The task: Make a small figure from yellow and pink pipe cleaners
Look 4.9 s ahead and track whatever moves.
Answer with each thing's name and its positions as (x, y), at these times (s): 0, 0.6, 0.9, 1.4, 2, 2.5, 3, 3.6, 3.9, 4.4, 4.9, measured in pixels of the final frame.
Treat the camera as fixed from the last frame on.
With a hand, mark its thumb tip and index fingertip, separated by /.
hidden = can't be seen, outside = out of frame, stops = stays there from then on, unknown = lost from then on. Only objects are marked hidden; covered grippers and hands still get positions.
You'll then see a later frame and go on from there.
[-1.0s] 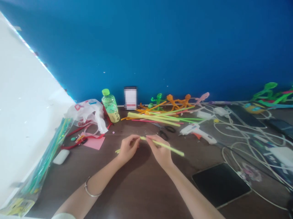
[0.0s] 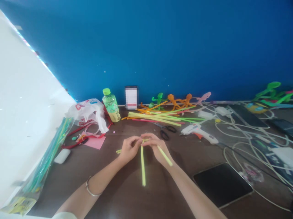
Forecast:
twisted bundle of yellow pipe cleaners: (143, 141) (144, 140) (143, 138) (146, 139) (145, 144) (147, 137) (149, 139) (151, 138) (153, 138) (154, 143) (150, 141)
left hand: (141, 140)/(143, 141) (141, 140)/(143, 142) (141, 139)/(143, 139) (144, 140)/(145, 142) (145, 145)/(145, 144) (145, 136)/(144, 139) (146, 137)/(145, 138) (148, 142)/(148, 138) (147, 141)/(151, 137) (147, 144)/(152, 144) (149, 140)/(151, 139)
right hand: (145, 143)/(143, 146) (150, 137)/(146, 135) (150, 135)/(148, 145) (151, 140)/(144, 135) (150, 144)/(144, 141) (152, 138)/(145, 136) (151, 143)/(150, 138) (152, 141)/(155, 139) (152, 143)/(155, 140) (156, 140)/(155, 148) (151, 139)/(152, 140)

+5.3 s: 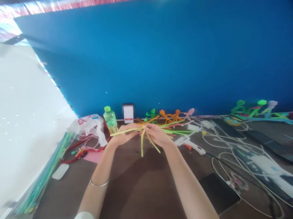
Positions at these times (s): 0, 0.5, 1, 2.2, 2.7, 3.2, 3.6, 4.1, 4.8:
twisted bundle of yellow pipe cleaners: (143, 128) (138, 125) (135, 124) (136, 121) stops
left hand: (138, 133)/(142, 127) (121, 124)/(122, 118) (131, 126)/(135, 123) (134, 122)/(138, 117) (135, 125)/(137, 115) (140, 129)/(142, 126) (138, 125)/(139, 128) (136, 126)/(136, 129) (135, 124)/(136, 131)
right hand: (144, 127)/(145, 129) (139, 123)/(140, 125) (135, 121)/(136, 125) (137, 121)/(134, 118) (138, 119)/(139, 119) (140, 121)/(141, 117) (140, 118)/(143, 117) (137, 119)/(138, 120) (139, 117)/(137, 122)

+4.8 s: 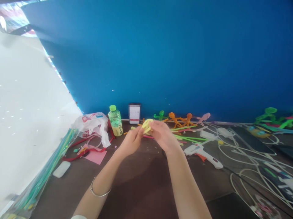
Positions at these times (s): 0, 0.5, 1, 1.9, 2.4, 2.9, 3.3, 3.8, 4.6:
left hand: (143, 128)/(143, 136) (142, 130)/(141, 136) (141, 131)/(140, 137) (140, 130)/(138, 133) (144, 129)/(146, 130) (143, 131)/(145, 120) (141, 131)/(146, 120) (141, 130)/(142, 119) (144, 128)/(143, 135)
right hand: (149, 122)/(145, 127) (150, 119)/(146, 124) (151, 122)/(150, 127) (148, 122)/(148, 122) (146, 123)/(146, 122) (148, 120)/(146, 120) (151, 119)/(149, 122) (149, 119)/(146, 121) (152, 118)/(148, 123)

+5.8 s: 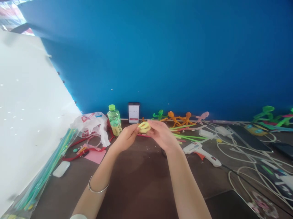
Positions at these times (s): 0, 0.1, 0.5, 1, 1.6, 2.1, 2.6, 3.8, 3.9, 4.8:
twisted bundle of yellow pipe cleaners: (144, 127) (144, 127) (145, 127) (144, 124) (146, 124) (146, 125) (146, 126) (146, 124) (146, 124) (125, 130)
left hand: (139, 128)/(137, 135) (139, 128)/(137, 134) (142, 129)/(139, 138) (141, 127)/(143, 133) (145, 130)/(145, 137) (144, 128)/(146, 134) (143, 128)/(142, 136) (145, 129)/(145, 135) (145, 128)/(144, 134) (127, 132)/(128, 137)
right hand: (148, 120)/(148, 127) (147, 121)/(147, 127) (153, 119)/(151, 119) (150, 122)/(150, 122) (147, 124)/(144, 124) (148, 123)/(145, 124) (152, 121)/(151, 124) (147, 123)/(148, 122) (148, 122)/(148, 121) (143, 137)/(137, 137)

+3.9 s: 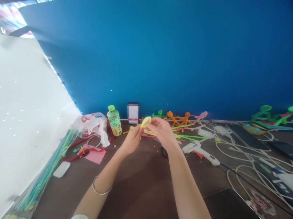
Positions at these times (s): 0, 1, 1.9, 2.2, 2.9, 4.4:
twisted bundle of yellow pipe cleaners: (145, 123) (124, 130) (132, 132) (133, 133) (135, 135) (145, 149)
single yellow pipe cleaner: hidden hidden (159, 144) (162, 147) (160, 153) (143, 145)
left hand: (143, 128)/(143, 134) (126, 132)/(127, 137) (132, 136)/(132, 142) (131, 137)/(132, 142) (132, 136)/(133, 142) (141, 147)/(140, 151)
right hand: (146, 122)/(147, 121) (142, 136)/(136, 137) (140, 138)/(136, 132) (140, 141)/(137, 137) (139, 141)/(137, 139) (145, 144)/(145, 146)

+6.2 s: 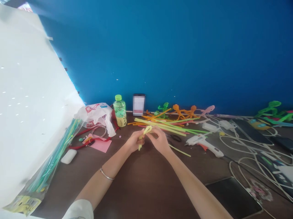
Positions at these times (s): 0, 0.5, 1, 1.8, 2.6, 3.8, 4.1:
twisted bundle of yellow pipe cleaners: (146, 132) (147, 133) (150, 132) (150, 130) (149, 130) (150, 135) (152, 135)
single yellow pipe cleaner: (171, 146) (174, 148) (177, 149) (175, 156) (173, 144) hidden hidden
left hand: (144, 130)/(144, 134) (145, 132)/(145, 136) (147, 134)/(146, 136) (146, 134)/(148, 133) (147, 132)/(147, 133) (148, 134)/(148, 136) (149, 137)/(149, 137)
right hand: (147, 133)/(145, 133) (147, 136)/(143, 132) (149, 134)/(147, 134) (148, 133)/(147, 134) (152, 135)/(147, 133) (152, 134)/(150, 134) (151, 135)/(152, 136)

